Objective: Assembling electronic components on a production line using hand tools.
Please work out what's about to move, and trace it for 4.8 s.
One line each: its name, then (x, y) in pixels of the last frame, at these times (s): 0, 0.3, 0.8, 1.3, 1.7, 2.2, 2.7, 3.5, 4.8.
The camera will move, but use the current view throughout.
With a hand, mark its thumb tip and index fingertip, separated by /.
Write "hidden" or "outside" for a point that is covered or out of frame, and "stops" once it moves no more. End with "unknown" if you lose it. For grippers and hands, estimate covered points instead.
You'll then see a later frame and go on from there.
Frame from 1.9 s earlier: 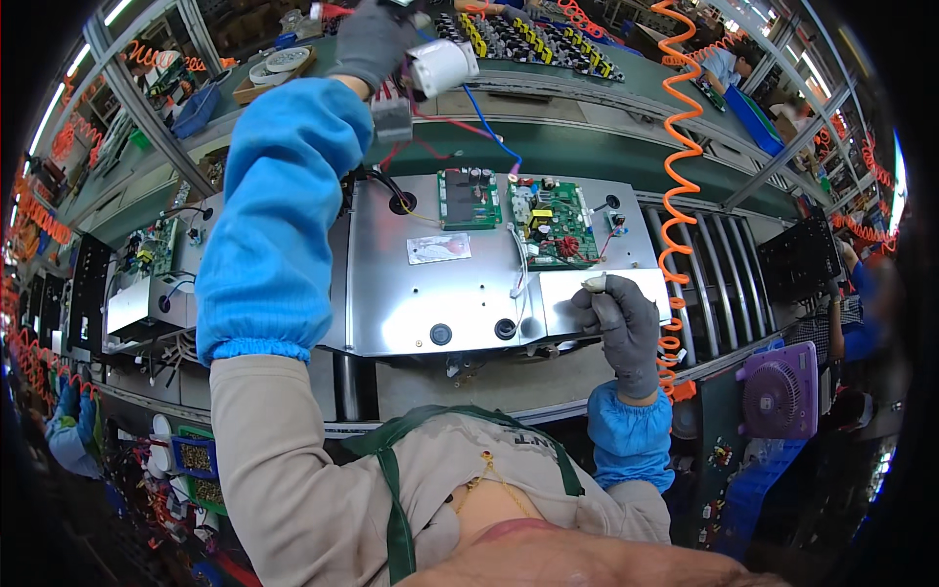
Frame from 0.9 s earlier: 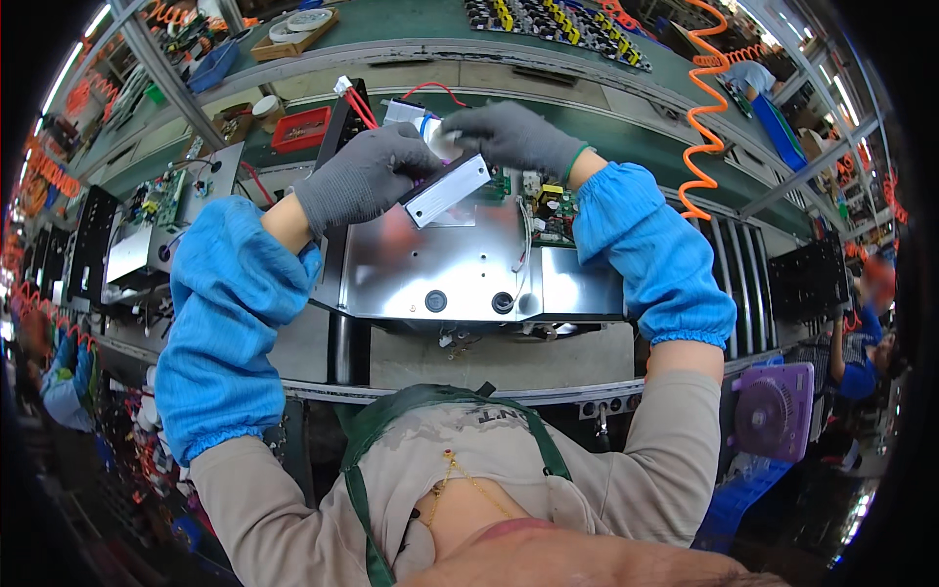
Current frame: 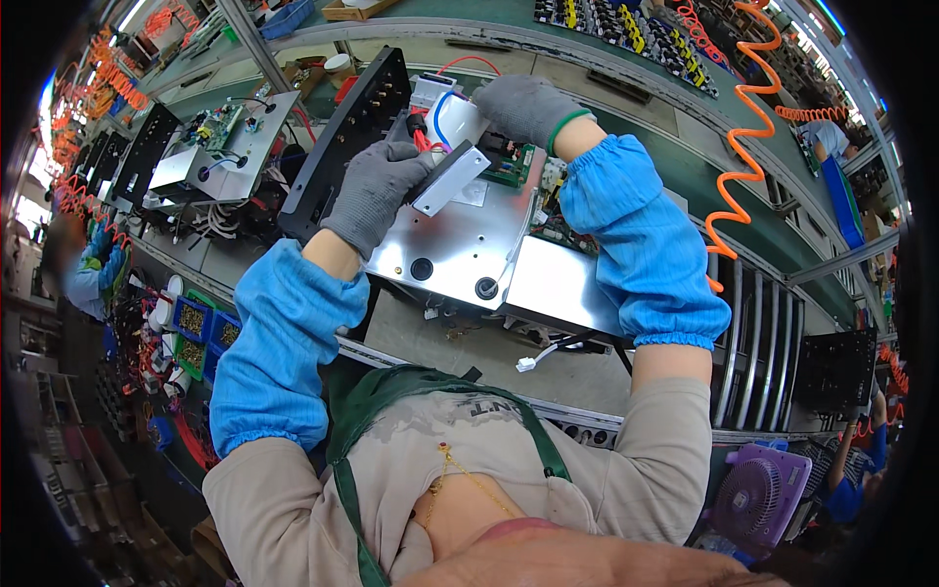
white cylindrical capacitor with wires: (458, 120) (460, 119) (462, 115) (474, 94) (467, 101) (477, 106) (477, 106) (477, 106) (470, 101)
black power module with metal base and red wires: (450, 179) (459, 180) (458, 176) (458, 161) (466, 183) (467, 180) (468, 182) (468, 179) (450, 185)
left hand: (433, 152)/(430, 161) (445, 165)/(430, 176) (455, 180)/(452, 163) (458, 137)/(463, 133) (459, 161)/(463, 156) (464, 170)/(467, 157) (455, 172)/(465, 155) (458, 168)/(465, 153) (439, 97)/(444, 88)
right hand: (501, 121)/(493, 109) (505, 122)/(497, 112) (502, 121)/(496, 108) (531, 98)/(525, 85) (489, 147)/(495, 143) (502, 166)/(508, 169) (479, 174)/(490, 167) (492, 172)/(497, 164) (484, 137)/(476, 122)

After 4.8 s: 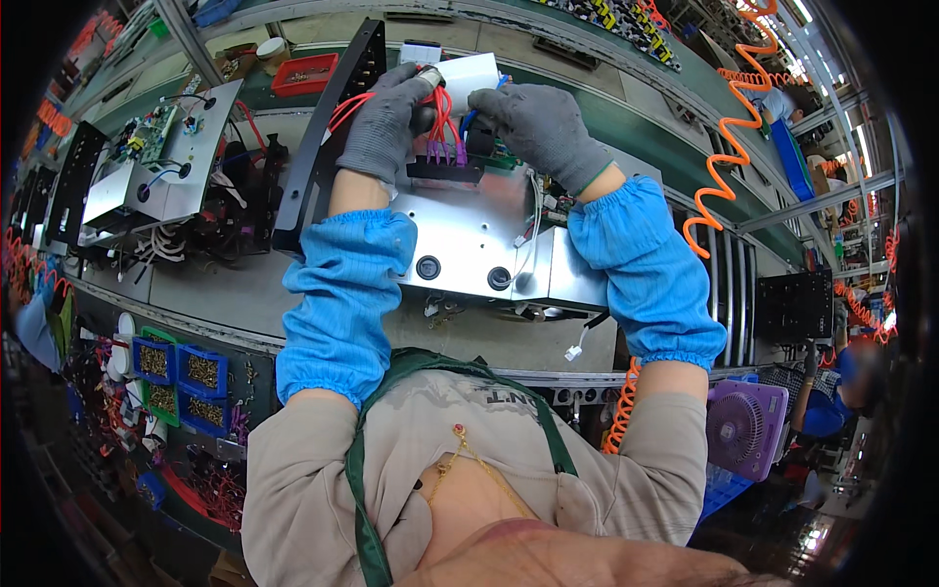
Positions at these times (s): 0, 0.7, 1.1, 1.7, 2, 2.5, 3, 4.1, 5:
white cylindrical capacitor with wires: (468, 81) (509, 86) (516, 82) (527, 81) (525, 80) (520, 78) (496, 77) (482, 75) (482, 75)
black power module with metal base and red wires: (445, 172) (482, 173) (474, 174) (485, 175) (490, 175) (499, 176) (471, 167) (471, 135) (448, 142)
left hand: (434, 75)/(429, 65) (492, 81)/(491, 64) (474, 85)/(489, 62) (470, 58)/(495, 59) (454, 41)/(501, 62) (474, 66)/(492, 66) (461, 94)/(445, 68) (453, 140)/(473, 100) (451, 121)/(450, 111)
right hand: (485, 119)/(476, 104) (513, 135)/(501, 119) (461, 158)/(458, 146) (464, 167)/(474, 152) (464, 166)/(474, 156) (511, 92)/(508, 77) (496, 119)/(490, 94) (540, 428)/(536, 419) (702, 456)/(710, 457)

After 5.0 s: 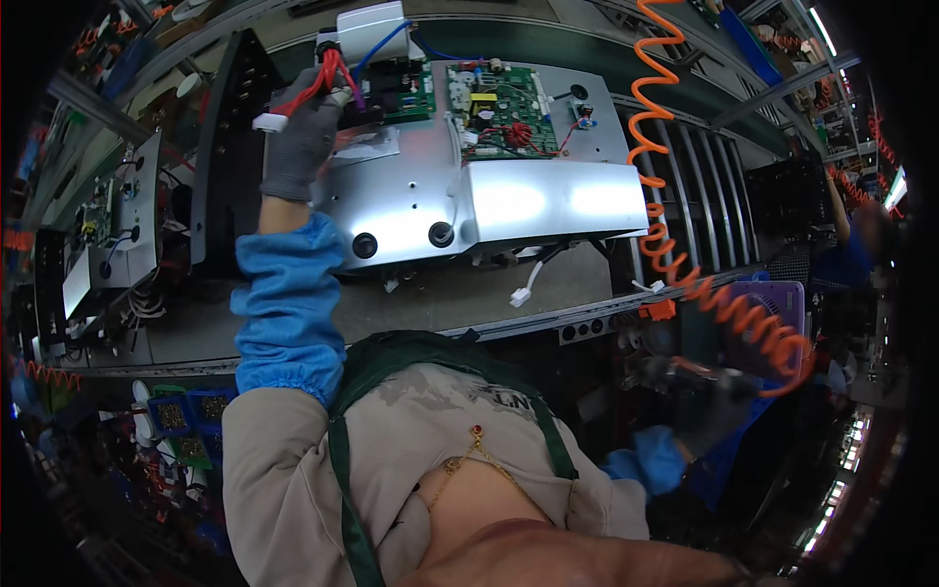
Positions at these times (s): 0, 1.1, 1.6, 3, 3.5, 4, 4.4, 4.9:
black power module with metal base and red wires: (352, 116) (374, 131) (376, 132) (377, 142) (379, 140) (375, 141) stops
pneumatic screwdriver: (707, 382) (389, 27) (457, 14) (401, 17) (383, 16) stops
left hand: (347, 95)/(345, 85) (357, 116)/(353, 102) (356, 117)/(351, 105) (359, 125)/(351, 103) (362, 126)/(355, 107) (359, 127)/(350, 114) (357, 127)/(351, 113) (355, 126)/(343, 110)
right hand: (724, 374)/(733, 373) outside (406, 31)/(407, 28) (348, 50)/(352, 31) (330, 29)/outside (326, 46)/(319, 11) (325, 45)/(321, 8) (316, 47)/(331, 8)

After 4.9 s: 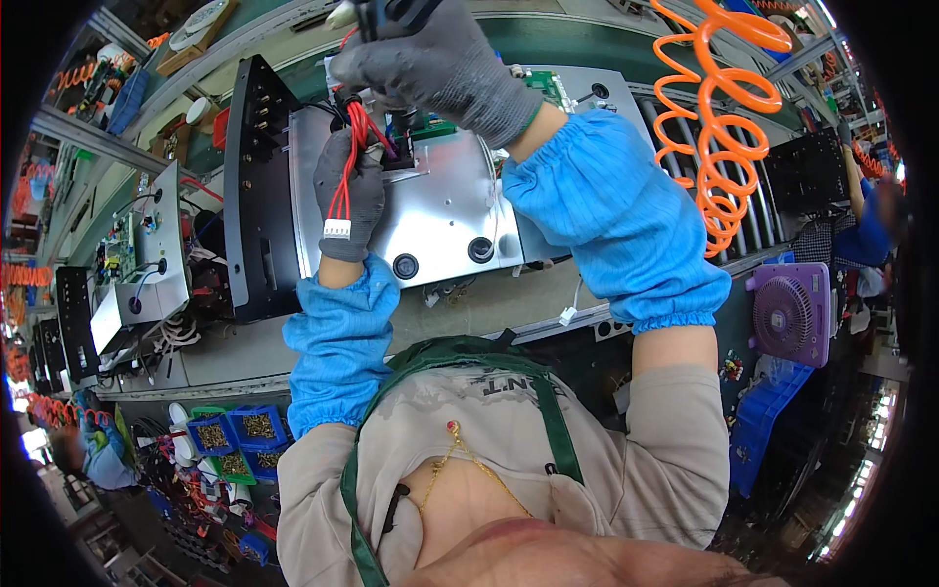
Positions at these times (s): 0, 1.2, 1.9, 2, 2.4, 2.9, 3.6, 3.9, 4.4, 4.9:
pneumatic screwdriver: (393, 32) (370, 43) (390, 37) (437, 2) outside (323, 22) (342, 22) (336, 31) (301, 68) (292, 63)
left hand: (379, 145)/(365, 129) (383, 154)/(382, 129) (389, 152)/(378, 127) (397, 164)/(379, 133) (392, 185)/(370, 139) (383, 181)/(344, 155) (380, 179)/(354, 161) stops
right hand: (334, 74)/(343, 29) (327, 95)/(322, 54) (352, 89)/(358, 71) (374, 80)/(379, 72) (370, 6)/(347, 19) (291, 75)/(297, 85) (302, 82)/(306, 89) (293, 113)/(303, 103) (282, 170)/(244, 126) (276, 145)/(273, 131)

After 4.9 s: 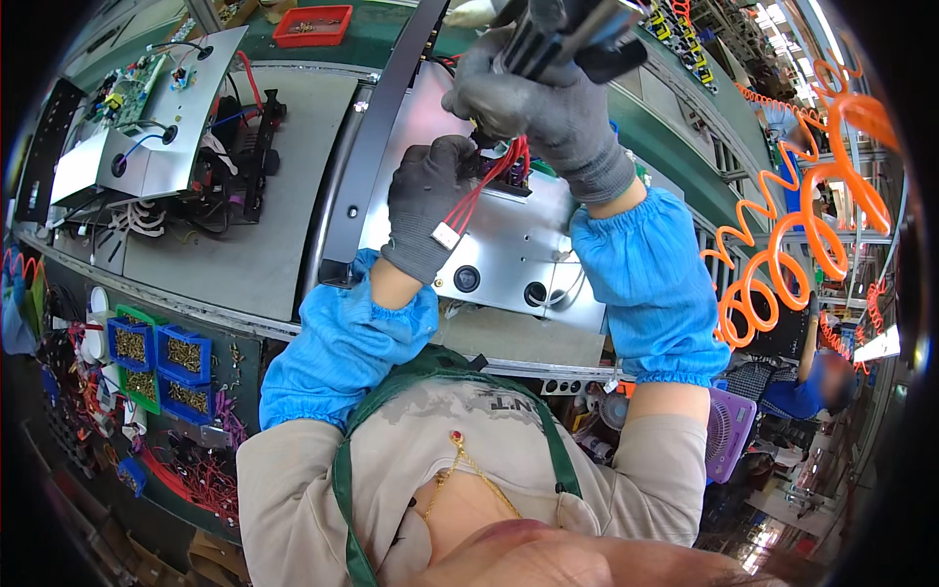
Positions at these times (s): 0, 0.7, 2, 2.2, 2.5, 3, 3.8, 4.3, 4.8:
pneumatic screwdriver: (546, 44) (561, 58) (553, 55) (552, 56) (553, 57) (733, 143) (653, 109) stops
left hand: (470, 177)/(461, 152) (467, 175)/(461, 148) (454, 221)/(442, 179) (454, 221)/(443, 179) (467, 230)/(460, 186) (477, 238)/(477, 213) stops
right hand: (464, 102)/(462, 83) (499, 71)/(491, 57) (492, 73)/(487, 80) (487, 78)/(483, 82) (487, 75)/(481, 72) (662, 133)/(634, 123) (599, 121)/(584, 119) (578, 131)/(584, 108) (586, 124)/(582, 116)

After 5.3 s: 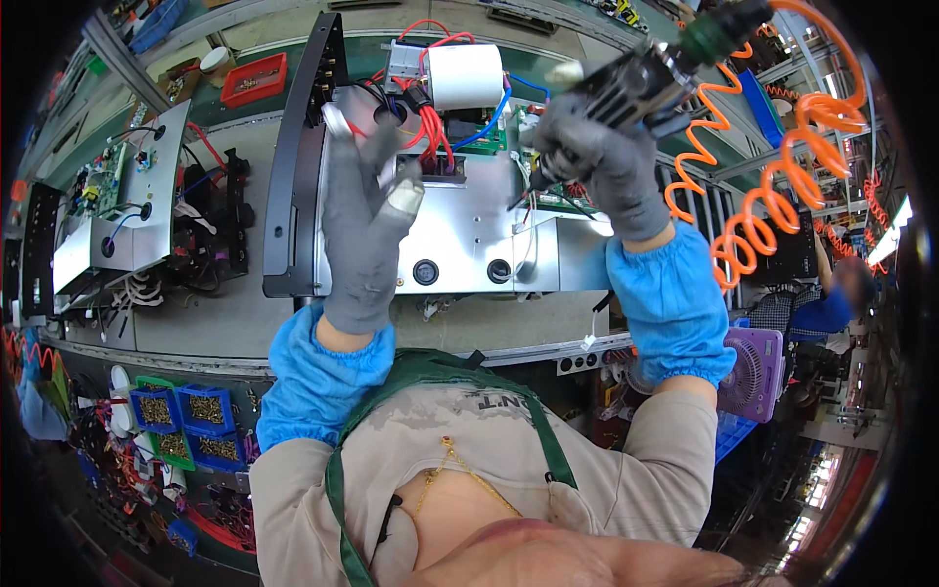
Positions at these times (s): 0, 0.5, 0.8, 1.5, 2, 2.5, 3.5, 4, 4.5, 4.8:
white cylindrical capacitor with wires: (465, 76) (470, 65) (459, 71) (469, 233) (451, 227) (430, 188) (424, 203) (454, 260) (466, 261) (461, 248)
pneumatic screwdriver: (624, 95) (616, 103) (624, 105) (619, 104) (614, 112) (612, 109) (610, 114) (609, 101) (614, 106) (624, 118)
left hand: (418, 190)/(370, 134) (496, 60)/(442, 45) (476, 103)/(437, 58) (430, 275)/(459, 219) (449, 252)/(467, 183) (412, 201)/(432, 157) (435, 250)/(460, 220) (411, 273)/(408, 229) (413, 342)/(426, 325) (440, 274)/(473, 219)
right hand: (561, 127)/(550, 132) (566, 130)/(559, 118) (580, 112)/(571, 111) (578, 118)/(567, 120) (581, 122)/(564, 120) (578, 126)/(562, 119) (583, 109)/(566, 115) (575, 108)/(570, 107) (589, 107)/(572, 110) (573, 150)/(563, 145)

